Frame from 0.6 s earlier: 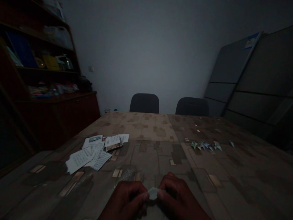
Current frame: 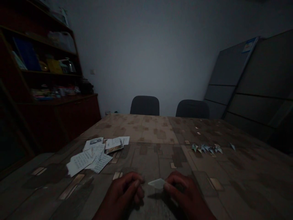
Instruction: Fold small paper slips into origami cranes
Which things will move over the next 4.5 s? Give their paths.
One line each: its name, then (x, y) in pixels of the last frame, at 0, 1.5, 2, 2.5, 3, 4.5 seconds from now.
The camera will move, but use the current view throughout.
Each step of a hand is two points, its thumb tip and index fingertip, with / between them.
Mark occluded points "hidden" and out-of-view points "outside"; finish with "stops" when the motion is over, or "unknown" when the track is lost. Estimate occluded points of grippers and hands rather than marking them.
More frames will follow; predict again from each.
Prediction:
partly folded white paper crane: (158, 184) (153, 195) (152, 195) (154, 200) (153, 197) (153, 197)
left hand: (144, 180)/(143, 187) (151, 194)/(150, 181) (148, 193)/(149, 180) (149, 195)/(150, 190) (151, 193)/(151, 186) (153, 202)/(152, 187)
right hand: (165, 182)/(166, 194) (155, 204)/(156, 201) (155, 201)/(158, 205) (157, 194)/(157, 200) (157, 208)/(154, 201) (157, 204)/(155, 202)

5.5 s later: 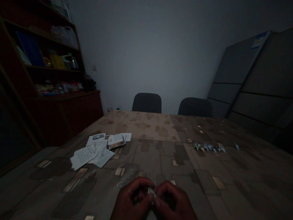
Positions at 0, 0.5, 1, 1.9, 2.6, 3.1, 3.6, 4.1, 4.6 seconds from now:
left hand: (152, 194)/(154, 190) (151, 190)/(150, 185) (151, 188)/(150, 182) (156, 188)/(147, 196) (153, 194)/(151, 201) (154, 192)/(150, 200) (156, 195)/(149, 203) (153, 188)/(148, 198) (153, 190)/(149, 200)
right hand: (156, 198)/(156, 201) (157, 195)/(156, 192) (158, 198)/(159, 199) (156, 198)/(159, 200) (158, 202)/(160, 195) (157, 200)/(158, 203) (157, 199)/(159, 208) (162, 187)/(163, 198) (162, 193)/(163, 199)

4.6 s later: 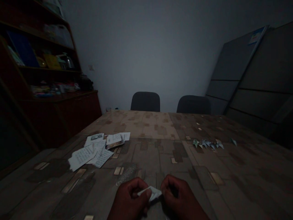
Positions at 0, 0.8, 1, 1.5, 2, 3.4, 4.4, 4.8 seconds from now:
partly folded white paper crane: (153, 193) (152, 192) (154, 197) (157, 197) (158, 194) (151, 190) (153, 189) (155, 187)
left hand: (152, 188)/(148, 197) (150, 187)/(146, 196) (153, 194)/(150, 205) (147, 198)/(148, 204) (154, 195)/(154, 199) (153, 185)/(144, 199) (153, 188)/(150, 196) (156, 187)/(154, 181)
right hand: (161, 190)/(163, 196) (161, 191)/(162, 195) (157, 200)/(158, 204) (164, 200)/(165, 201) (165, 197)/(166, 198) (161, 194)/(154, 192) (156, 191)/(159, 193) (159, 186)/(157, 185)

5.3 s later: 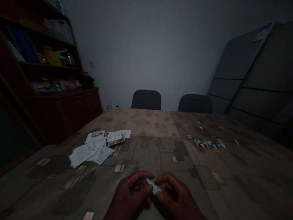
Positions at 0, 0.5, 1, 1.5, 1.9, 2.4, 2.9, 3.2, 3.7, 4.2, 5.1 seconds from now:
left hand: (156, 185)/(154, 179) (155, 184)/(154, 179) (156, 184)/(154, 179) (158, 188)/(156, 180) (158, 190)/(156, 179) (155, 190)/(153, 184) (153, 188)/(153, 192) (153, 188)/(150, 195) (155, 186)/(155, 193) (156, 183)/(151, 194) (155, 185)/(157, 192)
right hand: (154, 193)/(155, 189) (155, 191)/(156, 193) (158, 189)/(157, 196) (161, 187)/(160, 195) (162, 187)/(160, 196) (159, 192)/(158, 193) (160, 190)/(159, 193) (158, 191)/(159, 192) (161, 188)/(159, 186) (161, 188)/(159, 183) (161, 188)/(159, 191)

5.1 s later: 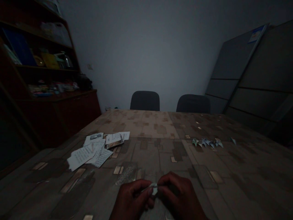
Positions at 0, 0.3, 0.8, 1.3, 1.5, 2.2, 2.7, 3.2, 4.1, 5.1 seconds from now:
partly folded white paper crane: (154, 188) (154, 189) (154, 190) (154, 192) (154, 192) (154, 193) (153, 193) (153, 192) (155, 196) (156, 195)
left hand: (154, 186)/(156, 193) (155, 184)/(155, 196) (154, 185)/(155, 198) (153, 187)/(155, 198) (153, 186)/(154, 199) (154, 187)/(153, 197) (154, 187)/(152, 198) (153, 186)/(152, 197) (157, 192)/(152, 204) (155, 196)/(151, 203)
right hand: (160, 188)/(158, 192) (161, 187)/(158, 192) (159, 188)/(155, 191) (159, 188)/(156, 195) (161, 190)/(158, 196) (163, 193)/(161, 196) (159, 191)/(159, 196) (159, 190)/(158, 193) (161, 196)/(160, 200) (162, 196)/(162, 200)

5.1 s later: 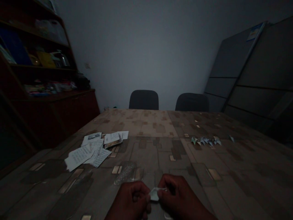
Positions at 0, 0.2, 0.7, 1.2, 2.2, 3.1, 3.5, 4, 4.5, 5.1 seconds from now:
partly folded white paper crane: (155, 194) (154, 194) (157, 196) (152, 189) (157, 189) (152, 189) (156, 198) (153, 185) (154, 195) (152, 192)
left hand: (154, 194)/(150, 201) (153, 193)/(150, 200) (153, 198)/(154, 202) (152, 190)/(145, 199) (149, 188)/(149, 195) (152, 191)/(146, 202) (154, 198)/(149, 210) (155, 186)/(148, 198) (155, 191)/(148, 192) (150, 183)/(147, 192)
right hand: (160, 195)/(161, 198) (159, 193)/(162, 199) (163, 196)/(164, 200) (168, 179)/(170, 184) (164, 183)/(165, 189) (165, 185)/(164, 188) (164, 191)/(161, 197) (156, 191)/(158, 195) (160, 195)/(162, 199) (158, 192)/(151, 193)

